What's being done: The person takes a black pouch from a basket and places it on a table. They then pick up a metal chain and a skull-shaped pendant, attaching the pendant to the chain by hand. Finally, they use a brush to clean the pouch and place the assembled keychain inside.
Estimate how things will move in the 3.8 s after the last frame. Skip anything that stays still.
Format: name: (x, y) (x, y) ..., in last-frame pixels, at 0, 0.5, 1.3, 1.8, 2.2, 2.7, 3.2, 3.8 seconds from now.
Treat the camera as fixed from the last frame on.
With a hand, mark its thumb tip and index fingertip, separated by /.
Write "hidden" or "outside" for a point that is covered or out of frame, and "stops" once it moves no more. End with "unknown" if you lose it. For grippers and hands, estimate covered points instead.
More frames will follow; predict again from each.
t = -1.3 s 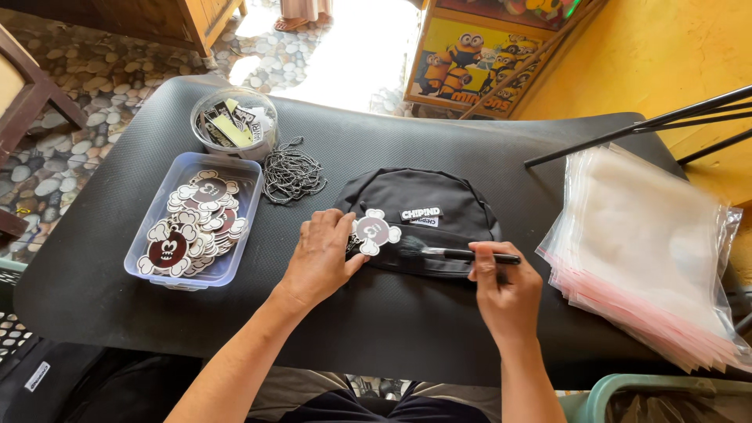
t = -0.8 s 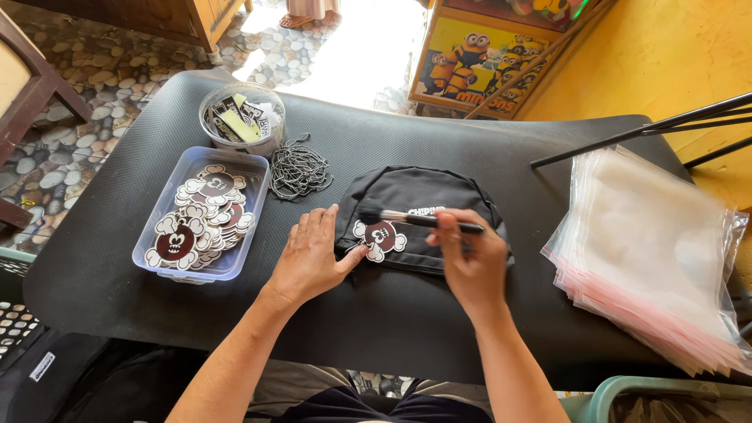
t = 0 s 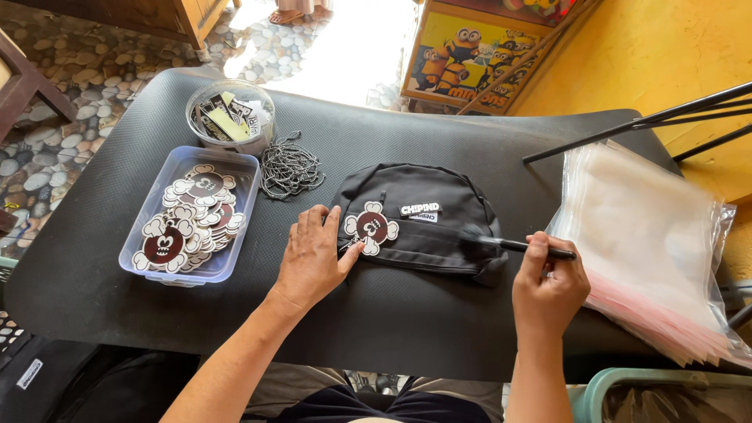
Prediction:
black fabric pouch: (417, 220) (417, 220) (417, 220) (417, 220) (417, 220) (426, 217) (440, 217) (502, 163)
black makeup brush: (515, 246) (535, 225) (528, 228) (528, 228) (528, 228) (528, 228) (528, 228) hidden
left hand: (362, 246)/(335, 211) (386, 265)/(377, 220) (426, 273)/(428, 216) (356, 280)/(359, 218) (344, 263)/(333, 209) (339, 245)/(352, 217) (403, 204)/(409, 186) (397, 180)/(369, 153)
right hand: (542, 237)/(532, 244) (531, 243)/(532, 229) (477, 287)/(480, 250) (407, 277)/(419, 212) (402, 276)/(403, 222) (387, 276)/(391, 218) (399, 237)/(419, 216) (516, 166)/(512, 177)

